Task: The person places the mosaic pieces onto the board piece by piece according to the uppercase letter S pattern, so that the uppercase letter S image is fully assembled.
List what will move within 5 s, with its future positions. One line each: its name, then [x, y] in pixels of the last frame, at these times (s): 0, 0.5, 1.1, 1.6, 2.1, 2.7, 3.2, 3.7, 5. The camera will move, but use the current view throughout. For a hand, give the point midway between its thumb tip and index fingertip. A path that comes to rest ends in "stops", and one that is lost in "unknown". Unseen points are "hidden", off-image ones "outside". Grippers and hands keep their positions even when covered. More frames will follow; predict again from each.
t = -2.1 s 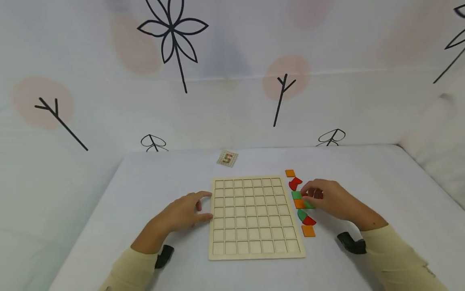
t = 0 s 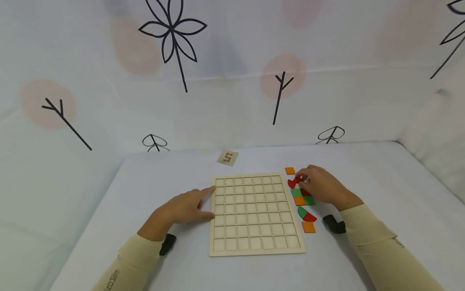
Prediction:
red quarter-circle mosaic piece: [298, 180] [298, 182] [299, 182] [298, 182] [298, 181] [298, 179] [290, 175] [271, 172] [259, 187]
right hand: [304, 184] [306, 184] [306, 184] [306, 184] [304, 183] [304, 180] [296, 175] [276, 170] [263, 184]

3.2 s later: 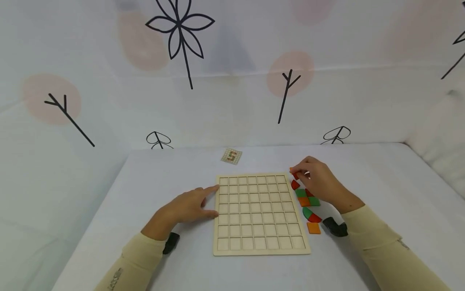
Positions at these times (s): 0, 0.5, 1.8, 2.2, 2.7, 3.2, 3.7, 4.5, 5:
red quarter-circle mosaic piece: [296, 175] [276, 171] [264, 187] stops
right hand: [302, 175] [282, 170] [268, 183] [268, 185] [267, 188] [267, 190] [272, 182] [297, 167] [300, 172]

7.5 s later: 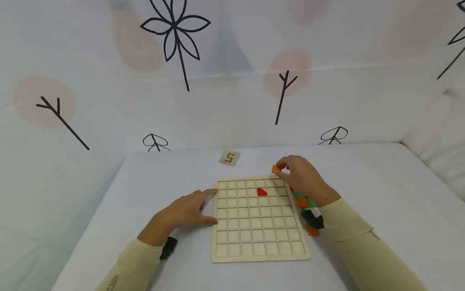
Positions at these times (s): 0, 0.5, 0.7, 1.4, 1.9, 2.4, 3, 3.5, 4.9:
orange square mosaic piece: [276, 170] [259, 169] [255, 172] [252, 188] [254, 191] stops
right hand: [284, 172] [265, 173] [261, 176] [258, 190] stops

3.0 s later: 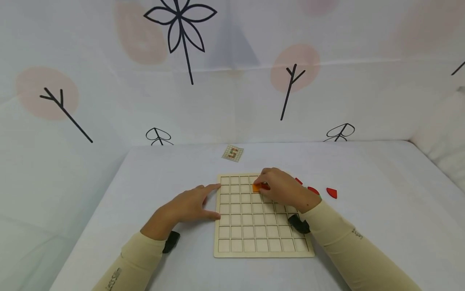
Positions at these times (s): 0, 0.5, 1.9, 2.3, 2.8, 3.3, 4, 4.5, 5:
right hand: [264, 189] [262, 190] [261, 189] [271, 178] [296, 171] [301, 177] [303, 182] stops

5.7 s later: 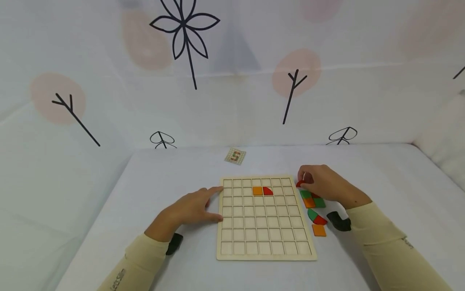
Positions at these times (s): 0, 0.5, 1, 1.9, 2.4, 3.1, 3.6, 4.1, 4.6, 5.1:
red quarter-circle mosaic piece: [300, 184] [295, 179] [280, 178] [253, 167] [246, 177] [246, 190] stops
right hand: [307, 186] [303, 181] [288, 181] [262, 169] [255, 179] [255, 189] [255, 192] stops

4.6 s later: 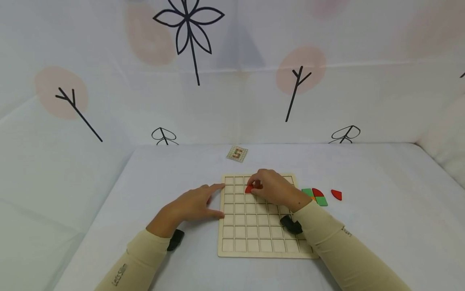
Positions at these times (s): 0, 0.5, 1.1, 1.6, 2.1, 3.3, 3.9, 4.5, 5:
right hand: [256, 191] [256, 191] [256, 188] [273, 175] [299, 177] [313, 193] stops

